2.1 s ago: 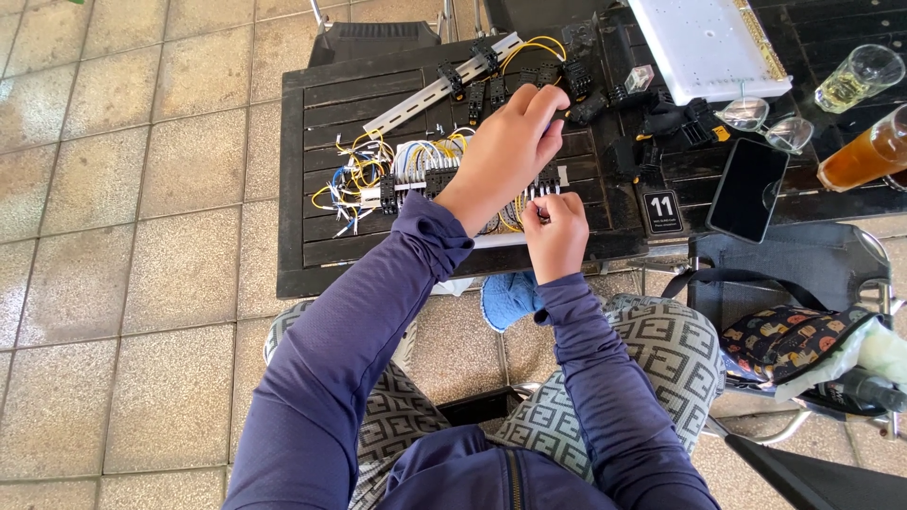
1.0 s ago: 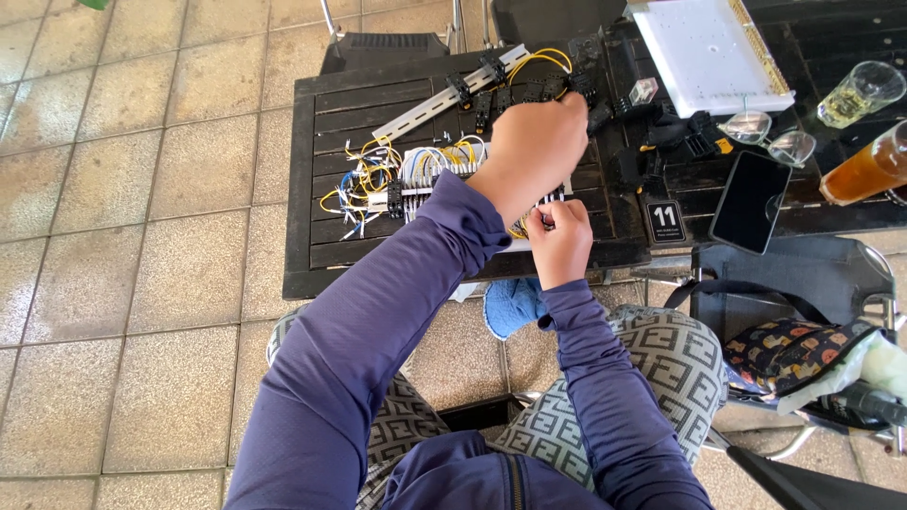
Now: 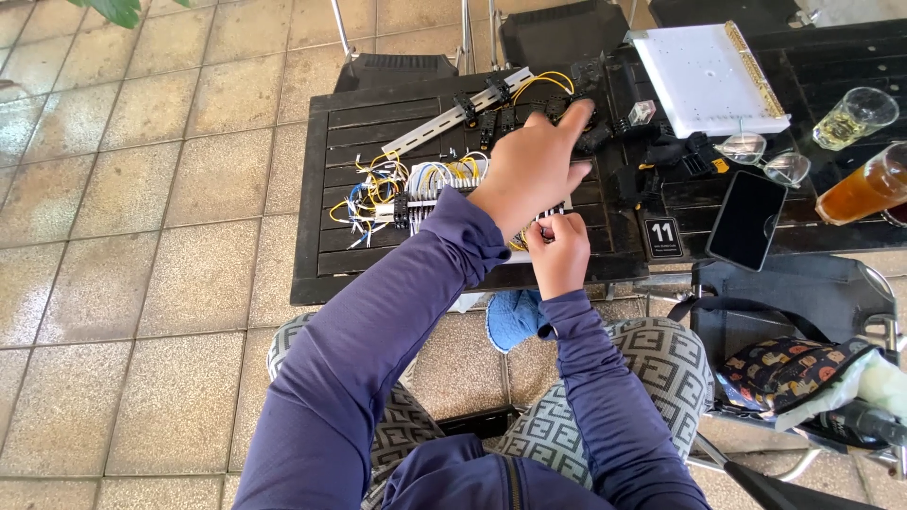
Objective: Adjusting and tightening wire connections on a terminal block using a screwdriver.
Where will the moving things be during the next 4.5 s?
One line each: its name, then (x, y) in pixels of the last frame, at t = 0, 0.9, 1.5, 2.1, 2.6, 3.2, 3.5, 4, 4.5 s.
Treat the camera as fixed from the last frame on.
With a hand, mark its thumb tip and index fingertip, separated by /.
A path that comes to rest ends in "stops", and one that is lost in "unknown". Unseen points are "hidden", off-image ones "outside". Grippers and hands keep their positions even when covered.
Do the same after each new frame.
blue and orange screwdriver: hidden hidden (557, 157) (529, 136) (388, 257) (375, 274) (367, 320) (375, 233) (369, 252)
left hand: (579, 173)/(581, 113) (554, 150)/(568, 128) (564, 173)/(589, 120) (537, 124)/(555, 89) (406, 256)/(403, 239) (396, 275)/(393, 250) (388, 321)/(373, 288) (388, 197)/(393, 193) (383, 223)/(386, 218)
right hand: (537, 227)/(542, 227) (543, 227)/(543, 233) (542, 228)/(543, 232) (540, 227)/(543, 231) (575, 218)/(590, 202) (497, 424)/(497, 414) (497, 382)/(498, 373) (486, 365)/(492, 357) (591, 201)/(588, 195)

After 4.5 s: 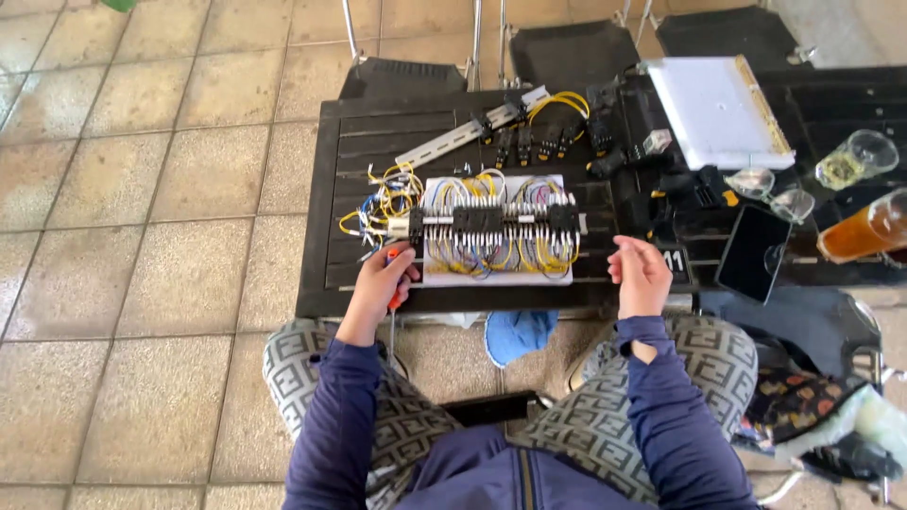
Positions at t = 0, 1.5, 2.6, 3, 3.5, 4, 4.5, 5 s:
blue and orange screwdriver: (393, 280) (400, 281) (293, 192) (236, 204) (323, 211) (402, 245) (349, 237) (377, 235)
white board with wired terminal blocks: (497, 228) (506, 212) (372, 102) (305, 98) (389, 101) (466, 99) (469, 181) (523, 251)
left hand: (409, 252)/(410, 244) (425, 276)/(402, 239) (318, 173)/(284, 159) (244, 170)/(205, 146) (306, 178)/(310, 136) (412, 221)/(408, 182) (358, 223)/(374, 187) (394, 204)/(398, 186)
right hand: (623, 243)/(620, 237) (585, 233)/(598, 223) (468, 97)/(484, 88) (403, 94)/(399, 80) (516, 144)/(492, 111) (468, 222)/(517, 162) (544, 247)/(511, 210) (540, 314)/(543, 273)

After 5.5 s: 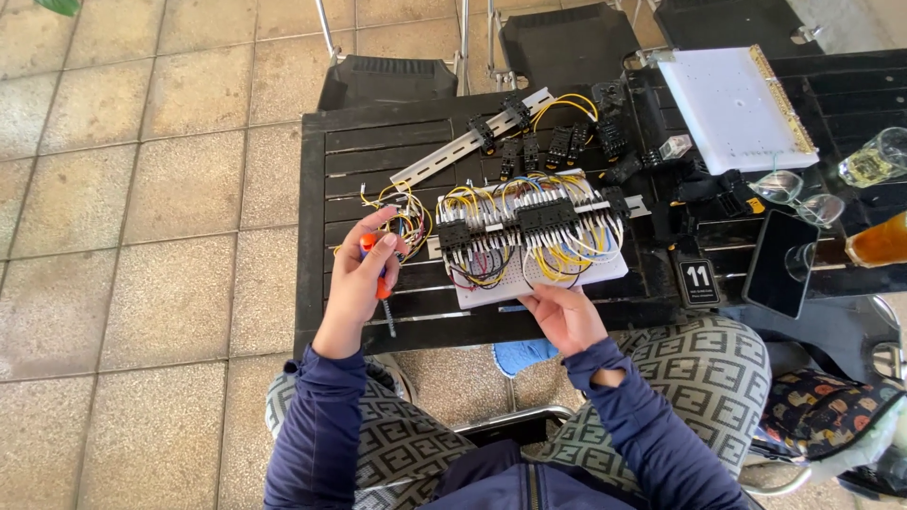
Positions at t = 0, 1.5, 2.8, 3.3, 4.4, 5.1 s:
blue and orange screwdriver: (377, 268) (383, 240) (440, 235) (422, 249) (441, 238) (456, 254)
left hand: (388, 238)/(390, 212) (376, 242)/(349, 212) (449, 238)/(447, 200) (425, 252)/(423, 236) (447, 247)/(452, 210) (462, 246)/(445, 179)
right hand: (536, 298)/(546, 264) (461, 285)/(462, 289) (462, 298)/(466, 303) (469, 307)/(469, 309) (462, 288)/(463, 287) (463, 290)/(464, 286)

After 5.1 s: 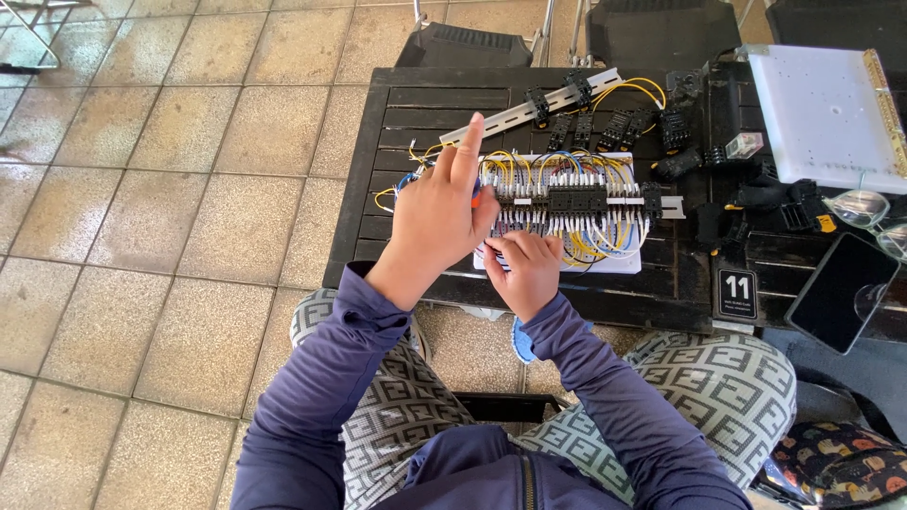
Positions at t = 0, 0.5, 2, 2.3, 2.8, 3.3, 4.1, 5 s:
blue and orange screwdriver: (476, 194) (465, 181) (458, 171) (481, 168) (481, 179) (479, 178) (465, 169) (441, 180)
left hand: (485, 190)/(476, 118) (487, 179)/(458, 139) (469, 177)/(460, 152) (489, 179)/(491, 146) (485, 178)/(485, 140) (488, 178)/(487, 127) (479, 172)/(475, 130) (456, 179)/(442, 148)
right hand: (486, 246)/(488, 242) (486, 246)/(487, 244) (489, 241)/(494, 242) (492, 241)/(493, 242) (494, 242)/(496, 245) (496, 251)/(497, 252) (497, 281)/(515, 275) (481, 250)/(482, 242)

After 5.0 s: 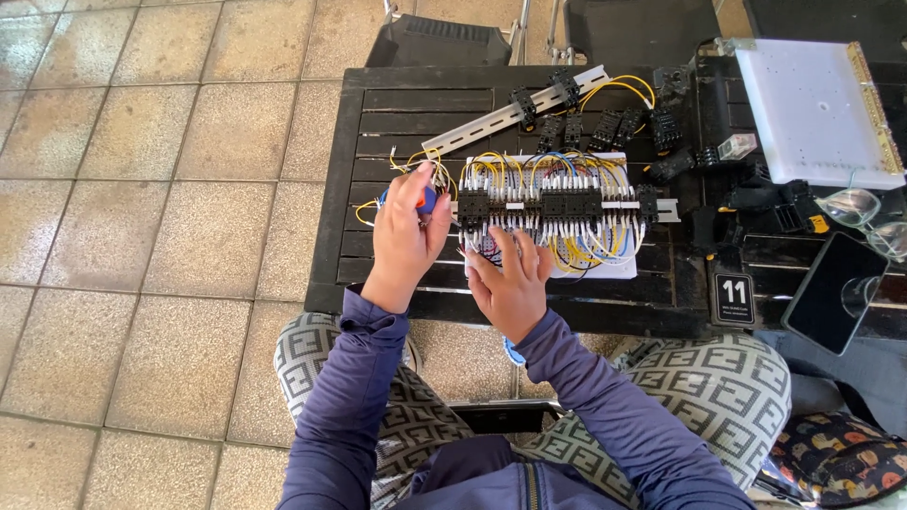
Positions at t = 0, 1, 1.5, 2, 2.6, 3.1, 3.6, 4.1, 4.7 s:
blue and orange screwdriver: (427, 200) (458, 196) (441, 204) (443, 200) (465, 196) (462, 196) (463, 197) (463, 209) (450, 206)
left hand: (443, 198)/(426, 166) (470, 189)/(450, 176) (449, 206)/(442, 185) (450, 202)/(443, 183) (474, 196)/(461, 165) (476, 197)/(456, 162) (467, 200)/(457, 170) (467, 210)/(463, 161) (457, 205)/(459, 168)
right hand: (470, 265)/(471, 257) (469, 269)/(475, 272) (474, 267)/(469, 252) (473, 258)/(469, 242) (470, 250)/(472, 246) (472, 252)/(469, 251) (465, 243)/(474, 250) (524, 271)/(525, 272) (465, 265)/(466, 254)

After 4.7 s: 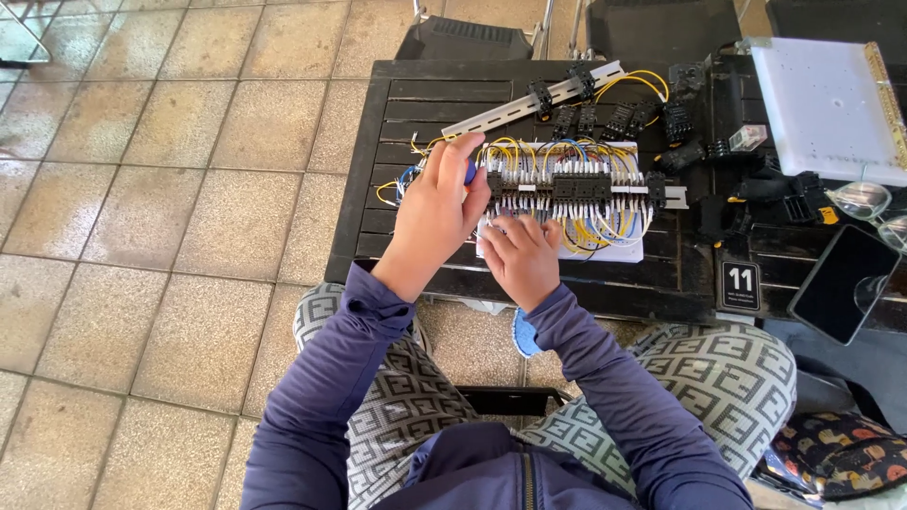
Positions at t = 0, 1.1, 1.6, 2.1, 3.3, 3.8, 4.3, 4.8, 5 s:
blue and orange screwdriver: (469, 173) hidden hidden (492, 183) (505, 179) (506, 173) (492, 164) (496, 163) hidden
left hand: (476, 173)/(480, 136) (504, 165)/(482, 157) (504, 180)/(516, 132) (501, 185)/(504, 151) (519, 178)/(499, 164) (508, 178)/(515, 132) (503, 169)/(505, 126) (502, 171)/(510, 130) (517, 172)/(525, 141)
right hand: (481, 242)/(482, 232) (494, 224)/(495, 230) (501, 238)/(502, 243) (502, 251)/(503, 253) (495, 233)/(501, 234) (499, 249)/(507, 251) (499, 234)/(501, 223) (496, 228)/(502, 225) (503, 231)/(509, 237)

